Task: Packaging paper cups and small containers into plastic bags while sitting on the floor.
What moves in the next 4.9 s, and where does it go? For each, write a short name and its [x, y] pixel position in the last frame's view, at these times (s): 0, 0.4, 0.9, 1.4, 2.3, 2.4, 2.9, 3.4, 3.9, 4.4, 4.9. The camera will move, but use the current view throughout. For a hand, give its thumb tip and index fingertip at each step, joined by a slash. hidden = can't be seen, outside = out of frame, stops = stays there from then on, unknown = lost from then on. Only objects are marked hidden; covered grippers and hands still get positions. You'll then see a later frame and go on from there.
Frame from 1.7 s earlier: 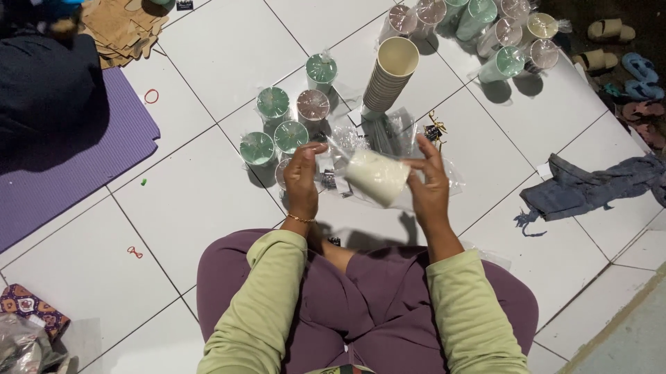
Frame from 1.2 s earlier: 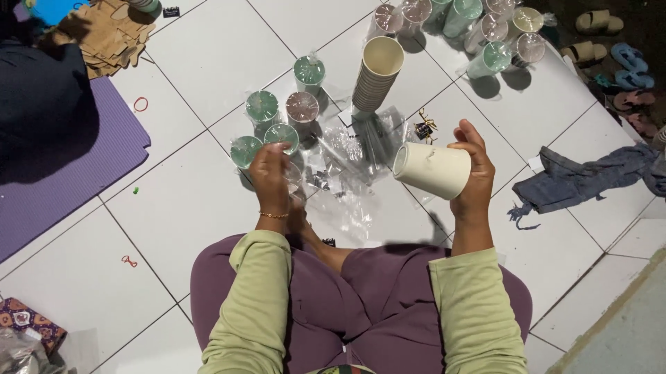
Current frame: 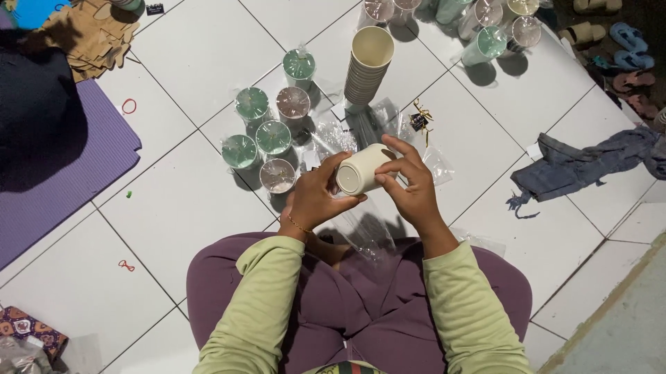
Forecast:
cream paper cup: [364, 170] [355, 157] [360, 162] [360, 161] [365, 170] [364, 170] [365, 165] [339, 143] [376, 138] [445, 163] [435, 145]
clear plastic bag: [364, 226] [373, 213] [375, 217] [371, 216] [362, 218] [365, 220] [377, 217] [378, 199] [367, 214] [351, 183] [354, 171]
tiny scrap of plastic: [386, 156] [418, 152] [518, 164] [613, 175] hidden hidden hidden hidden hidden hidden hidden
left hand: [363, 201]/[350, 154] [358, 188]/[333, 146] [359, 190]/[343, 151] [356, 191]/[341, 152] [361, 197]/[356, 160] [362, 198]/[359, 162] [363, 195]/[347, 154] [333, 167]/[311, 137] [338, 169]/[327, 142] [296, 149]/[298, 139] [298, 153]/[286, 136]
right hand: [376, 175]/[377, 170] [417, 154]/[417, 154] [466, 142]/[463, 141] [626, 183]/[631, 180] [415, 166]/[422, 152] [361, 178]/[370, 160] [459, 141]/[451, 145] [442, 144]/[437, 138] [396, 160]/[393, 148] [472, 195]/[468, 173] [460, 172]/[452, 152]

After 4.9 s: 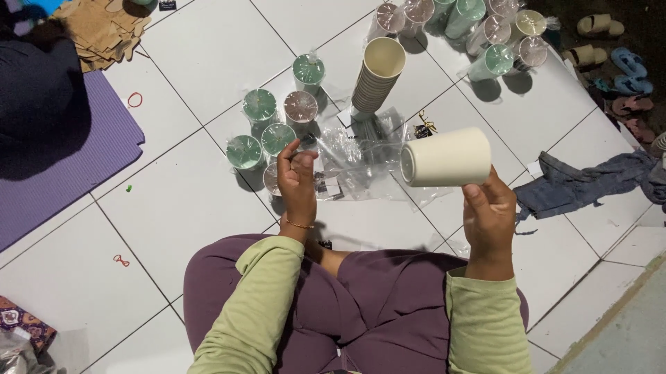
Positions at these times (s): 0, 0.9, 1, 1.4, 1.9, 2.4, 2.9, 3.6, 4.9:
cream paper cup: [445, 158] [435, 154] [427, 156] [408, 158] [399, 165] [369, 194] [366, 199] [366, 198] [360, 199]
clear plastic bag: [362, 179] [361, 168] [360, 171] [365, 175] [357, 173] [357, 228] [358, 230] [362, 213] [361, 201]
left hand: [308, 157]/[296, 140] [304, 159]/[289, 141] [306, 160]/[289, 141] [313, 161]/[309, 136] [336, 169]/[321, 141] [369, 222]/[369, 177] [368, 205]/[374, 171] [347, 182]/[364, 165] [340, 175]/[355, 154]
right hand: [468, 186]/[461, 166] [458, 174]/[449, 163] [450, 177]/[443, 171] [437, 179]/[422, 172] [412, 184]/[409, 173] [390, 209]/[377, 197] [378, 219]/[371, 217] [374, 220]/[375, 219] [376, 204]/[372, 200]

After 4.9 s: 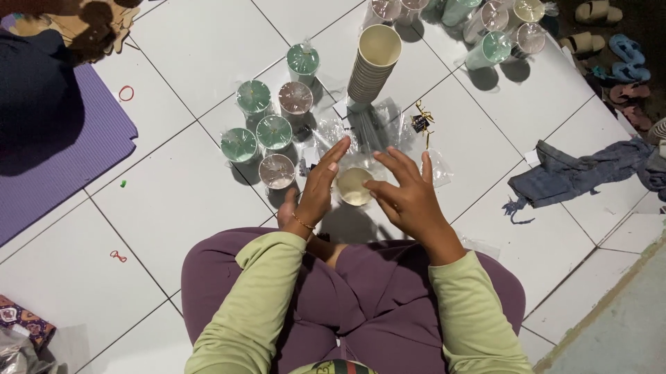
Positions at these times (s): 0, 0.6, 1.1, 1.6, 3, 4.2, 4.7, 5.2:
cream paper cup: [354, 187] [373, 191] [372, 174] [386, 163] [362, 184] [348, 205] [354, 206] [357, 191]
clear plastic bag: [355, 189] [377, 167] [380, 147] [396, 137] [371, 158] [374, 185] [375, 188] [370, 169]
left hand: [333, 163]/[348, 141] [368, 210]/[371, 173] [363, 189]/[361, 155] [358, 182]/[363, 170] [357, 189]/[355, 152] [359, 197]/[365, 172] [366, 212]/[369, 175] [363, 205]/[360, 159]
right hand: [370, 192]/[366, 188] [414, 167]/[435, 130] [375, 183]/[417, 131] [391, 177]/[424, 130] [378, 192]/[421, 128] [377, 211]/[373, 204] [385, 200]/[389, 196] [467, 144]/[453, 164]

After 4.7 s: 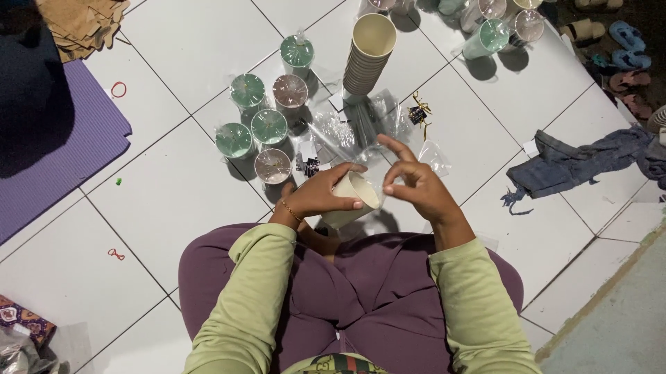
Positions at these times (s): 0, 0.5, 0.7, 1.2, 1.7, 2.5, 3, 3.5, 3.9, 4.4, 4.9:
cream paper cup: [351, 198] [353, 184] [347, 181] [350, 181] [355, 177] [359, 177] [359, 176] [358, 178] [356, 178] [352, 170] [352, 170]
clear plastic bag: [371, 181] [367, 161] [356, 158] [355, 152] [361, 148] [362, 147] [363, 147] [362, 147] [360, 148] stops
left hand: [363, 205]/[366, 167] [360, 197]/[357, 151] [347, 180]/[350, 147] [338, 164]/[347, 145] [351, 174]/[351, 143] [354, 181]/[353, 142] [356, 183]/[354, 142] [357, 186]/[353, 141] [357, 191]/[355, 147] [354, 178]/[345, 138] [355, 174]/[344, 138]
right hand: [382, 192]/[386, 188] [464, 134]/[451, 154] [428, 144]/[427, 131] [364, 186]/[374, 141] [351, 194]/[371, 137] [362, 192]/[380, 136] [360, 193]/[378, 137] [358, 194]/[374, 135] [361, 195]/[377, 136] [362, 191]/[378, 136] [369, 195]/[381, 140]

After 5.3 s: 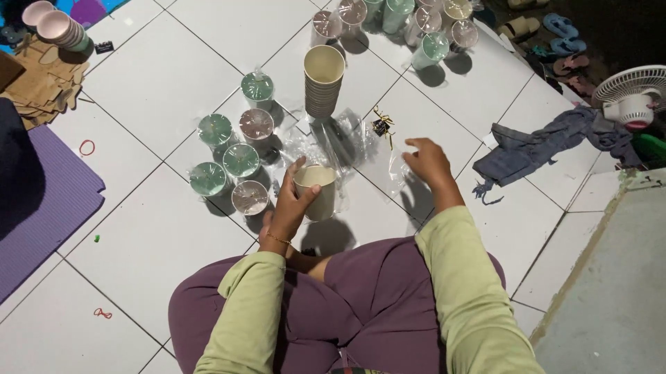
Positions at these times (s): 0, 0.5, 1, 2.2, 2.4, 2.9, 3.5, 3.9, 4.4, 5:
cream paper cup: [316, 190] [308, 187] [289, 187] [273, 171] [290, 173] [331, 193] [333, 194] [329, 197] [327, 194] [326, 191]
clear plastic bag: [317, 168] [306, 168] [285, 173] [262, 157] [286, 156] [345, 177] [351, 175] [345, 178] [344, 173] [341, 172]
small black label card: hidden hidden hidden [322, 181] [355, 162] [365, 169] [346, 189] [334, 201] [331, 194] [325, 203]
left hand: [319, 187]/[303, 158] [304, 183]/[292, 156] [263, 180]/[278, 155] [240, 170]/[244, 146] [298, 186]/[263, 149] [340, 218]/[325, 169] [340, 219]/[328, 172] [339, 223]/[332, 174] [339, 213]/[323, 168] [342, 212]/[323, 171]
right hand: [405, 156]/[406, 141] [399, 153]/[401, 145] [382, 143]/[384, 128] [320, 183]/[327, 182] [367, 160]/[361, 154] [380, 167]/[376, 165] [355, 197]/[354, 192] [345, 210]/[338, 200] [340, 203]/[335, 187] [338, 202]/[335, 200]

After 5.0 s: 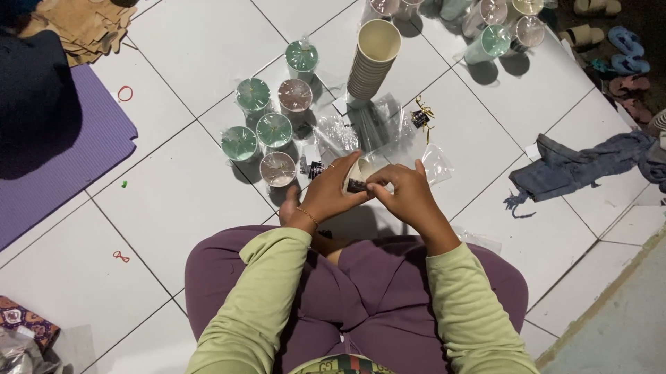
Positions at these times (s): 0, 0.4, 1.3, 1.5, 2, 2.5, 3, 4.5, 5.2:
clear plastic bag: [380, 156] [383, 156] [384, 156] [384, 154] [383, 154] [369, 151] [375, 157] [363, 159] [364, 165]
left hand: [373, 197]/[360, 152] [374, 200]/[359, 149] [372, 190]/[363, 149] [370, 192]/[363, 151] [373, 198]/[363, 150] [360, 178]/[351, 142] [368, 191]/[364, 153] [375, 199]/[364, 152] [378, 206]/[371, 155]
right hand: [370, 187]/[368, 184] [372, 181]/[369, 176] [374, 178]/[369, 176] [372, 181]/[369, 177] [369, 178]/[369, 176] [419, 150]/[428, 129] [392, 156]/[389, 154] [389, 157]/[377, 147] [376, 163]/[372, 163]

